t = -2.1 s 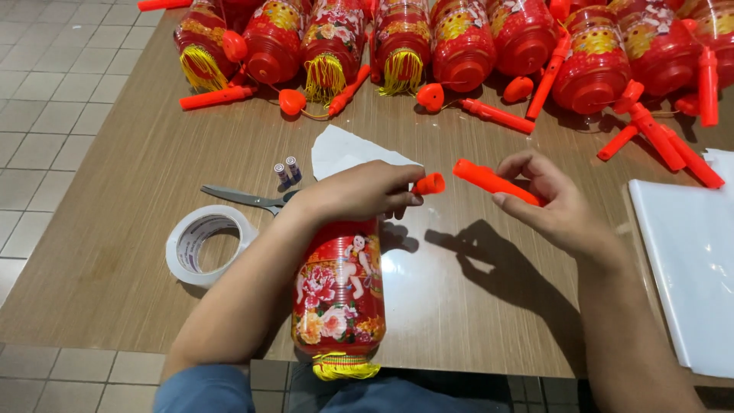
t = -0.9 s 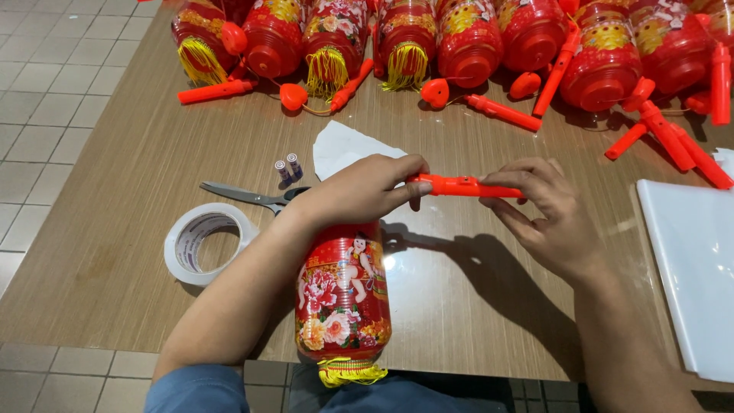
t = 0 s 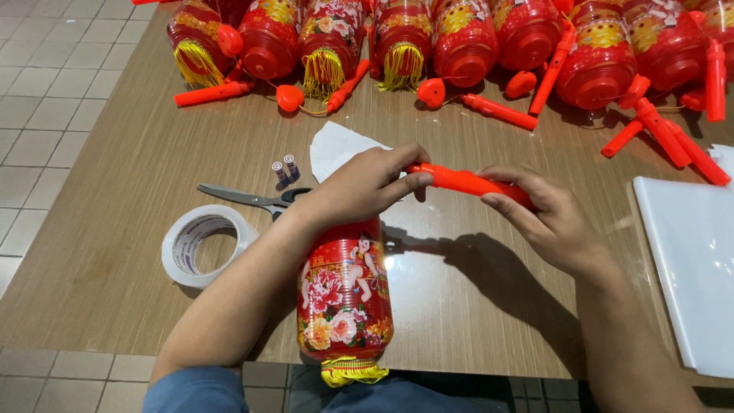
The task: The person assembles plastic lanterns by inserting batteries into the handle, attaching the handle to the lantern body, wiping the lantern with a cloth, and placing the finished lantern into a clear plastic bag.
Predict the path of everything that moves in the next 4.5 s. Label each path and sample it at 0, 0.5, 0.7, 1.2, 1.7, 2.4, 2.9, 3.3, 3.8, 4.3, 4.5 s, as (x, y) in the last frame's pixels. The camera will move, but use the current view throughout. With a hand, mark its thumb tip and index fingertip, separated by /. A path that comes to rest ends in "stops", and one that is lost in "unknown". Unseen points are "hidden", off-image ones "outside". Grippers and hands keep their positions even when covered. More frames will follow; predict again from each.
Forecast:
left hand: (431, 179)/(427, 179) (417, 157)/(416, 177) (416, 153)/(415, 176) (424, 163)/(419, 184) (429, 182)/(428, 167) (428, 184)/(426, 166) (430, 183)/(426, 167) (435, 188)/(428, 174) (432, 186)/(427, 173) (436, 191)/(431, 179) (435, 191)/(432, 180)
right hand: (491, 202)/(479, 176) (478, 193)/(475, 169) (482, 192)/(484, 175) (478, 190)/(481, 175) (484, 209)/(482, 169) (500, 183)/(485, 183) (491, 203)/(498, 177) (495, 205)/(503, 178) (497, 197)/(501, 184) (499, 184)/(500, 211) (491, 206)/(500, 183)

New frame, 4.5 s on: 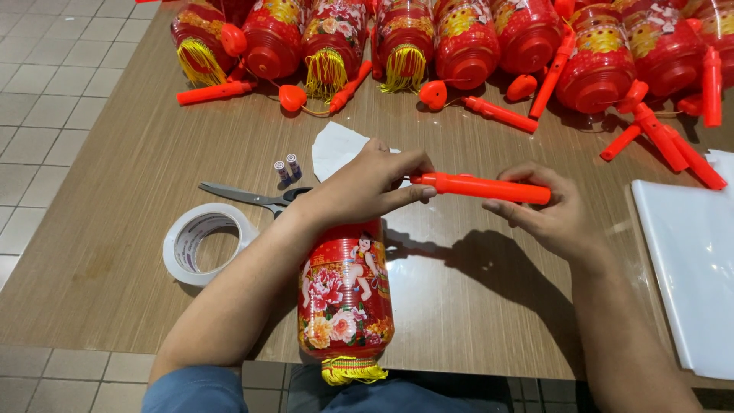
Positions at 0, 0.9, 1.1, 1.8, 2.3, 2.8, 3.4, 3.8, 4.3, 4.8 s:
red plastic lantern with yellow tassel: (345, 291) (345, 291) (334, 295) (520, 173) (485, 189) (458, 233) (473, 233) (468, 268) (465, 255) (463, 208)
red-orange tube handle: (484, 188) (449, 220) (429, 242) hidden hidden hidden (531, 206) (515, 198) (520, 197) (524, 163)
white wiping cloth: (342, 149) (342, 149) (342, 149) (369, 171) (368, 136) (516, 183) (538, 149) (450, 149) (453, 138) (537, 213)
left hand: (437, 192)/(434, 181) (365, 176)/(338, 165) (340, 258)/(312, 228) (374, 146)/(369, 122) (370, 111)/(356, 107) (469, 203)/(493, 157) (451, 180)/(478, 126) (420, 162)/(448, 165) (405, 153)/(438, 164) (495, 252)/(507, 196)
right hand: (491, 208)/(501, 186) (433, 222)/(436, 233) (415, 239)/(399, 257) (538, 178)/(495, 141) (540, 175)/(491, 148) (503, 197)/(455, 173) (501, 234)/(498, 167) (504, 276)/(471, 201) (497, 249)/(475, 181) (502, 212)/(496, 184)

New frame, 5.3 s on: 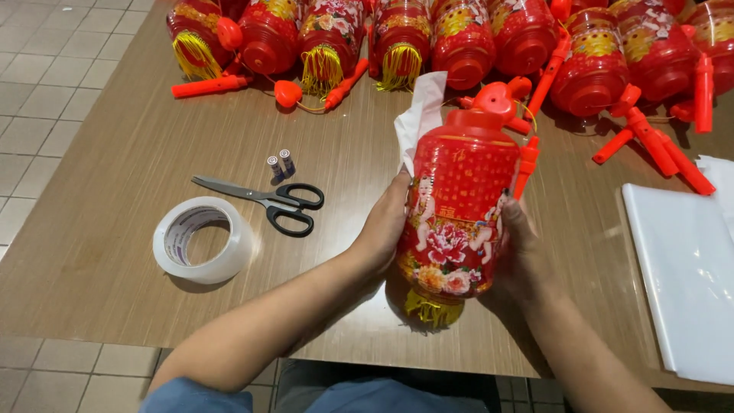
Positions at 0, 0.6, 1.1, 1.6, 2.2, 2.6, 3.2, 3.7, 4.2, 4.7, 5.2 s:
red plastic lantern with yellow tassel: (459, 206) (450, 197) (436, 195) (467, 200) (478, 188) (493, 178) (488, 165) (501, 161) (514, 158) (422, 256) (421, 263)
red-orange tube handle: (525, 172) (508, 210) (505, 201) (510, 228) (506, 217) (535, 214) (523, 221) (543, 222) (542, 213) (474, 234) (478, 231)
white wiping cloth: (419, 120) (412, 127) (380, 130) (422, 157) (451, 163) (430, 170) (518, 268) (512, 257) (500, 236) (373, 108) (395, 135)
left hand: (411, 175)/(437, 174) (407, 183)/(414, 164) (384, 176)/(398, 168) (437, 193)/(442, 181) (470, 239)/(410, 160) (424, 173)/(441, 194) (462, 271)/(489, 261) (458, 267)/(478, 235) (449, 245)/(468, 217) (349, 145)/(359, 120) (370, 149)/(384, 137)
right hand: (509, 194)/(483, 164) (470, 211)/(461, 195) (485, 187)/(476, 166) (519, 176)/(473, 165) (469, 219)/(466, 190) (544, 182)/(504, 158) (535, 168)/(467, 160) (515, 172)/(466, 173) (505, 184)/(467, 190) (446, 236)/(426, 251) (450, 232)/(432, 222)

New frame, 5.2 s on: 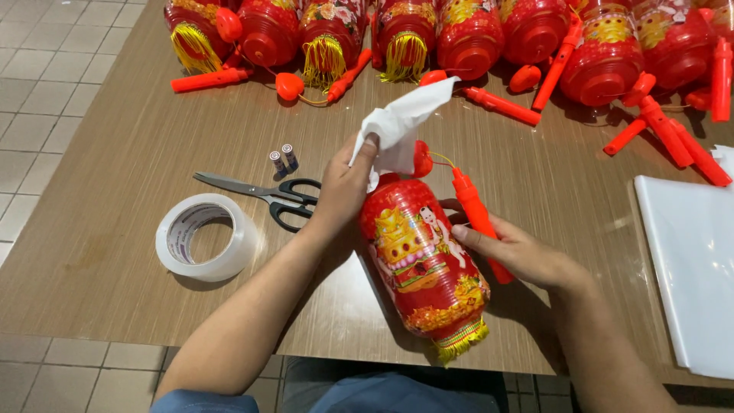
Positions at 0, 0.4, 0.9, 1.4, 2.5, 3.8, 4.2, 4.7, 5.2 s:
red plastic lantern with yellow tassel: (422, 258) (414, 264) (411, 306) (401, 283) (474, 297) (494, 308) (494, 308) (501, 272) (422, 252)
red-orange tube handle: (481, 225) (480, 204) (453, 161) (470, 135) (320, 113) (343, 172) (367, 179) (416, 115) (459, 95)
white wiping cloth: (396, 126) (429, 116) (384, 162) (340, 106) (359, 121) (267, 149) (236, 136) (350, 99) (356, 116)
left hand: (369, 141)/(385, 128) (376, 153)/(400, 134) (380, 136)/(380, 147) (304, 111)/(337, 124) (322, 110)/(348, 98) (195, 119)/(257, 140) (151, 104)/(229, 131) (360, 155)/(336, 108) (462, 290)/(473, 256)
right hand: (452, 226)/(434, 216) (450, 225)/(428, 181) (434, 192)/(441, 182) (492, 144)/(476, 123) (387, 215)/(370, 165) (428, 187)/(435, 211) (453, 182)/(456, 208) (473, 99)/(459, 123) (462, 98)/(455, 106)

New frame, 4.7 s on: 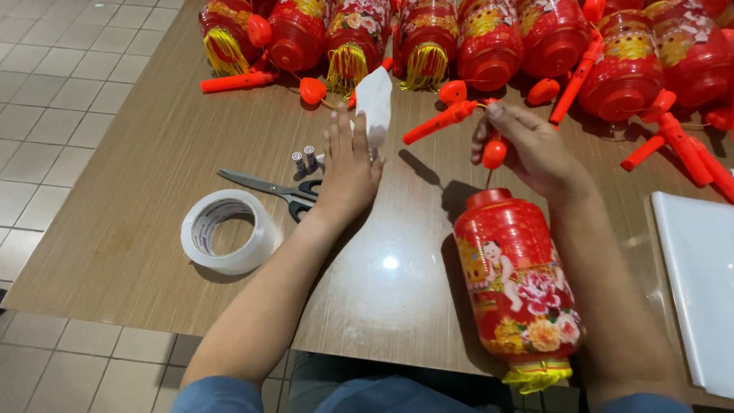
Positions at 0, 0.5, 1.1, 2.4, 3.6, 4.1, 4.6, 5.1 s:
red plastic lantern with yellow tassel: (516, 279) (438, 255) (422, 213) (440, 198) (447, 200) (445, 201) (434, 221) (434, 221)
red-orange tube handle: (439, 122) (483, 104) (525, 154) (494, 265) stops
white wiping cloth: (373, 106) (395, 125) stops
clear plastic bag: hidden hidden hidden hidden outside (695, 207) (583, 121) (405, 137)
left hand: (380, 159)/(360, 113) (478, 293)/(490, 261) (455, 230)/(459, 211) (454, 206)/(467, 186) (446, 196)/(460, 193) (440, 196)/(456, 186) (442, 194)/(448, 143) (361, 105)/(340, 130)
right hand: (494, 110)/(479, 132) (482, 108)/(475, 116) (490, 159)/(476, 154) (525, 231)/(514, 214) outside unknown

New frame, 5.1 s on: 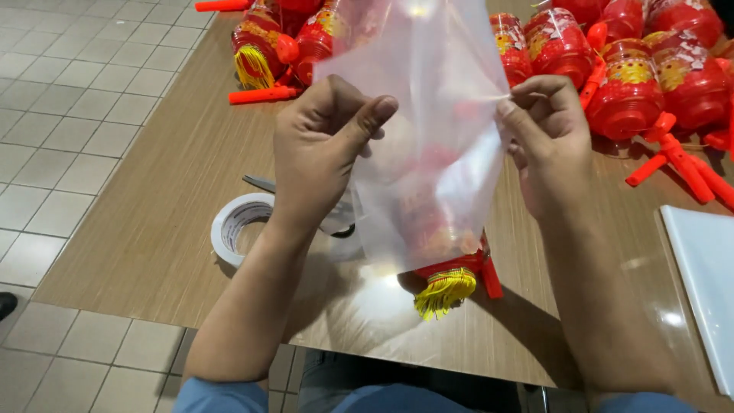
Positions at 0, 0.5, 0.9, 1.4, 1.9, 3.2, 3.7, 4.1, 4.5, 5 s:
red plastic lantern with yellow tassel: (442, 218) (442, 218) (446, 210) (457, 214) (475, 235) (519, 210) (560, 192) (558, 194) (575, 222) (541, 212)
red-orange tube handle: (489, 271) (489, 271) (489, 271) (489, 271) (489, 271) (482, 299) (488, 292) (487, 293) (497, 286) (461, 281)
clear plastic bag: (422, 138) (278, 217) (320, 209) (408, 246) (398, 259) hidden hidden hidden (429, 124) (409, 126)
left hand: (389, 106)/(369, 127) (388, 55)/(337, 108) (410, 57)/(377, 111) (421, 173)/(403, 195) (439, 199)/(436, 208) unknown
right hand: (505, 106)/(521, 97) (496, 176)/(471, 130) (459, 232)/(482, 192) (470, 232)/(481, 205) (520, 310)/(522, 210) (548, 251)/(564, 192) (586, 218)/(617, 185) (587, 217)/(614, 187) (610, 249)/(630, 210) (575, 261)/(606, 211)

